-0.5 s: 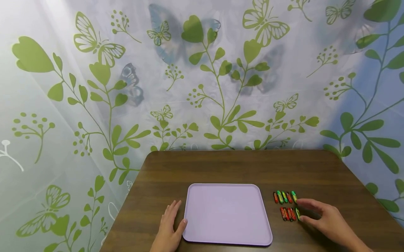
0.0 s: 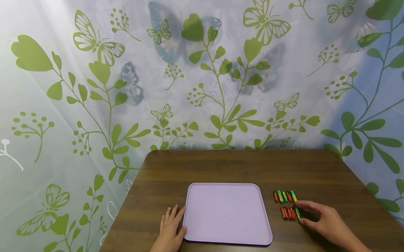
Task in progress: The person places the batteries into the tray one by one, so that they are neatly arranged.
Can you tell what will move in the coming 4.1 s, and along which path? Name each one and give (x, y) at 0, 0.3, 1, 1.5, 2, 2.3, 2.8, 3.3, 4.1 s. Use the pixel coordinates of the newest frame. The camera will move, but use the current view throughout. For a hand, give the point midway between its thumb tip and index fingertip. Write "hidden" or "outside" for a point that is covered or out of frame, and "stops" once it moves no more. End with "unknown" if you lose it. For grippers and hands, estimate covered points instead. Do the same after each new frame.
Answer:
green and yellow battery: (298, 213) (298, 214) (275, 200) (244, 193) (217, 195) (204, 200) (191, 206) (188, 208) (188, 209)
right hand: (301, 215) (301, 216) (277, 201) (246, 193) (219, 195) (206, 201) (192, 207) (188, 209) (201, 203)

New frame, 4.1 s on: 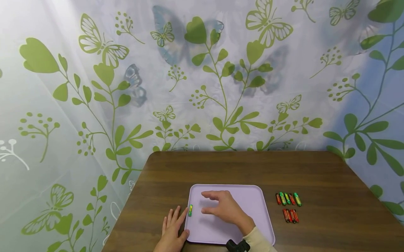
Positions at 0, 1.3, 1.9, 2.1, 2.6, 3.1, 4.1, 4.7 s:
red and black battery: (295, 216) (295, 216) (295, 216) (295, 216) (295, 214) (294, 213) (252, 198) (228, 192)
right hand: (204, 204) (269, 202) (295, 211) (298, 213) (297, 216) (295, 215) (255, 200) (230, 193)

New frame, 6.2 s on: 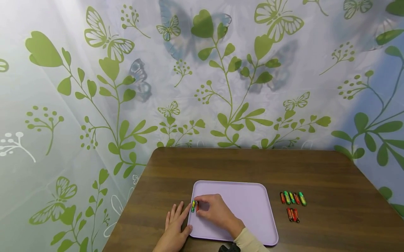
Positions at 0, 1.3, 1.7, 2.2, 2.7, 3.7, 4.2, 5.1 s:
red and black battery: (296, 216) (296, 216) (296, 216) (296, 216) (296, 216) (296, 216) (297, 215) (283, 201)
right hand: (198, 208) (216, 200) (232, 199) (256, 201) (287, 204) (300, 217) (299, 217) (283, 203)

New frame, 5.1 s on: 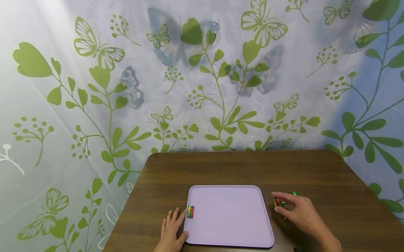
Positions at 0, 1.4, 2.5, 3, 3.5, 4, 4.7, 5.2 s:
red and black battery: (276, 202) (207, 201) (195, 211) stops
right hand: (277, 203) (207, 202) (194, 212) (200, 210) (221, 203) (243, 201) (275, 205) (289, 213)

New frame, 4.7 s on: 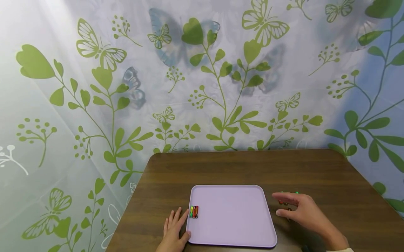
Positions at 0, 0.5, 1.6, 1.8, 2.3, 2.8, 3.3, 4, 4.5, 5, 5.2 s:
red and black battery: (291, 215) (291, 215) (291, 214) (293, 214) (280, 202) (256, 197) (232, 196) (205, 208) (200, 211) stops
right hand: (277, 205) (292, 213) (293, 216) (295, 215) (282, 203) (259, 198) (233, 197) (207, 208) (201, 212) (199, 212) (202, 211)

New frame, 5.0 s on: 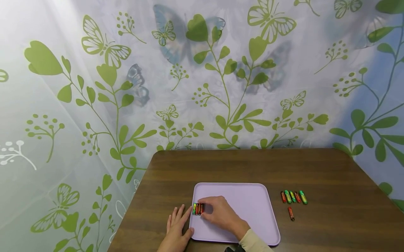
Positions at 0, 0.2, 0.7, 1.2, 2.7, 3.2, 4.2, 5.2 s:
red and black battery: (291, 213) (291, 213) (291, 213) (291, 213) (291, 213) (291, 213) (266, 201) (224, 195)
right hand: (202, 210) (205, 208) (222, 199) (244, 198) (295, 214) (292, 215) (269, 202) (226, 196)

